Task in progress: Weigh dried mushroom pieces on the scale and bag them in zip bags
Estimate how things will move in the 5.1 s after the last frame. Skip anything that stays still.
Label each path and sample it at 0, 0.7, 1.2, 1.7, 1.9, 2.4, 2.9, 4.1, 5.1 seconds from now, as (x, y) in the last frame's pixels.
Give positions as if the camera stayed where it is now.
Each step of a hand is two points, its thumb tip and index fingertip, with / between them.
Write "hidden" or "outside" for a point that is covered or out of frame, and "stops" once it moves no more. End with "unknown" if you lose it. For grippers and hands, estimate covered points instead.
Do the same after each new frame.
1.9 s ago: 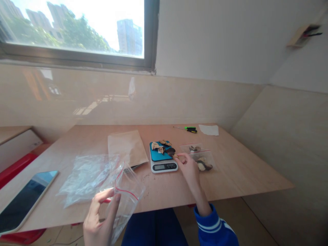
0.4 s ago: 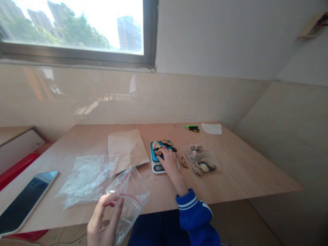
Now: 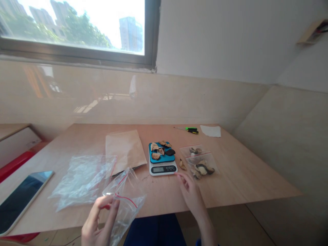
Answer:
clear zip bag with red seal: (126, 200) (141, 205) (131, 194) (135, 178) (138, 178) (142, 178) (143, 178) (140, 177) hidden
dark dried mushroom piece: (170, 152) (170, 152) (170, 152) (167, 153) (166, 152) (166, 146) hidden hidden hidden
left hand: (118, 204)/(114, 201) (136, 206)/(133, 206) (120, 191)/(114, 194) (127, 175)/(126, 172) (128, 175)/(129, 173) (134, 174)/(131, 174) (133, 176)/(131, 174) (131, 175)/(132, 174) unknown
right hand: (179, 176)/(174, 175) (196, 189)/(191, 189) (180, 167)/(176, 162) (163, 153)/(161, 152) (170, 154)/(164, 154) (173, 150)/(167, 148) (168, 155)/(163, 149) (156, 155)/(152, 149) (166, 146)/(164, 143)

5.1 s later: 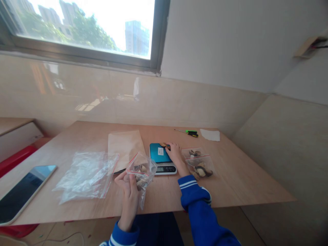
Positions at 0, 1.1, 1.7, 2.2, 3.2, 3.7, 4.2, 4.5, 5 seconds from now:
clear zip bag with red seal: hidden (153, 189) (161, 201) (161, 201) (164, 204) (168, 203) (163, 202) stops
right hand: (166, 147)/(164, 144) (164, 179)/(157, 173) (181, 187)/(172, 183) (184, 191)/(177, 187) (193, 187)/(183, 189) (199, 186)/(182, 181) (182, 192)/(177, 187) (178, 194)/(175, 190) (182, 187)/(179, 186)

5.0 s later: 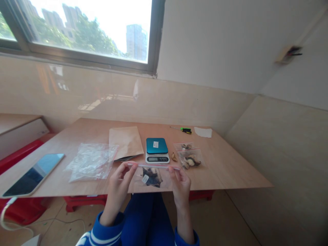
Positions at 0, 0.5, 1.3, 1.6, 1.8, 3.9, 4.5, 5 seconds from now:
clear zip bag with red seal: (153, 178) (155, 177) (154, 178) (155, 181) (155, 181) (156, 182) (193, 159) (196, 155)
left hand: (136, 166)/(137, 166) (141, 167)/(142, 164) (142, 168)/(141, 168) (145, 171)/(145, 168) (146, 171)/(146, 171) (140, 166)/(154, 173) (127, 165)/(135, 169) (124, 164)/(131, 167)
right hand: (169, 167)/(168, 168) (170, 167)/(167, 165) (166, 168)/(166, 170) (165, 171)/(163, 164) (162, 169)/(161, 169) (175, 163)/(167, 164) (204, 148)/(207, 146) (183, 147)/(185, 145)

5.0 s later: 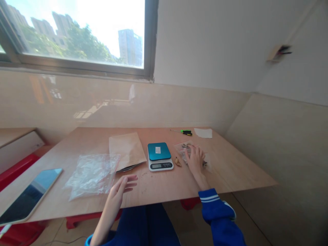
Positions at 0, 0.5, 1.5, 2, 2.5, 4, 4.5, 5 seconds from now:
tan dried mushroom slice: (177, 162) (172, 147) (160, 150) (160, 150) (160, 150) (160, 150) (160, 150) hidden
dark brown dried mushroom pieces: hidden hidden hidden hidden hidden hidden (122, 154) (156, 140)
left hand: (128, 175)/(134, 177) (125, 166)/(131, 158) (121, 148)/(125, 144) (123, 150)/(126, 145) (125, 151)/(127, 147) (123, 155)/(125, 149) (122, 151)/(124, 146) (121, 147)/(121, 143)
right hand: (186, 151)/(188, 148) (172, 151)/(172, 147) (115, 154)/(113, 151) unknown

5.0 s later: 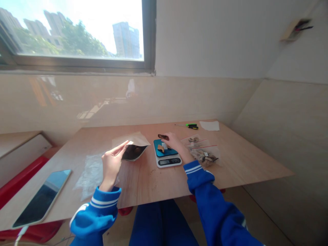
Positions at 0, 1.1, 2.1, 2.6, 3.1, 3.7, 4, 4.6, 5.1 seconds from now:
dark brown dried mushroom pieces: (163, 137) (167, 143) stops
small dried mushroom piece: hidden hidden hidden hidden hidden (142, 162) (167, 151) (169, 149) (169, 149)
left hand: (128, 145)/(127, 141) (124, 146)/(124, 142) (127, 147)/(127, 143) (128, 154)/(130, 148) (127, 153)/(128, 147) (124, 150)/(124, 145) (124, 149)/(123, 144) (125, 152)/(126, 147) (125, 155)/(126, 149)
right hand: (162, 140)/(160, 137) (141, 140)/(141, 137) (135, 176)/(125, 175) unknown

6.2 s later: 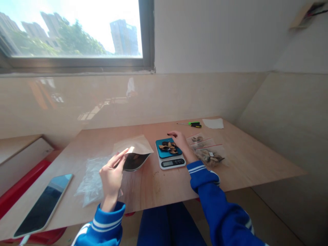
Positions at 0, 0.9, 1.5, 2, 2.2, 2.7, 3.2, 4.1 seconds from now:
left hand: (126, 155)/(126, 151) (131, 160)/(132, 154) (133, 161)/(133, 155) (132, 159)/(132, 153) (129, 157)/(130, 151) (129, 156)/(128, 150) (129, 156)/(129, 150) (134, 160)/(134, 154)

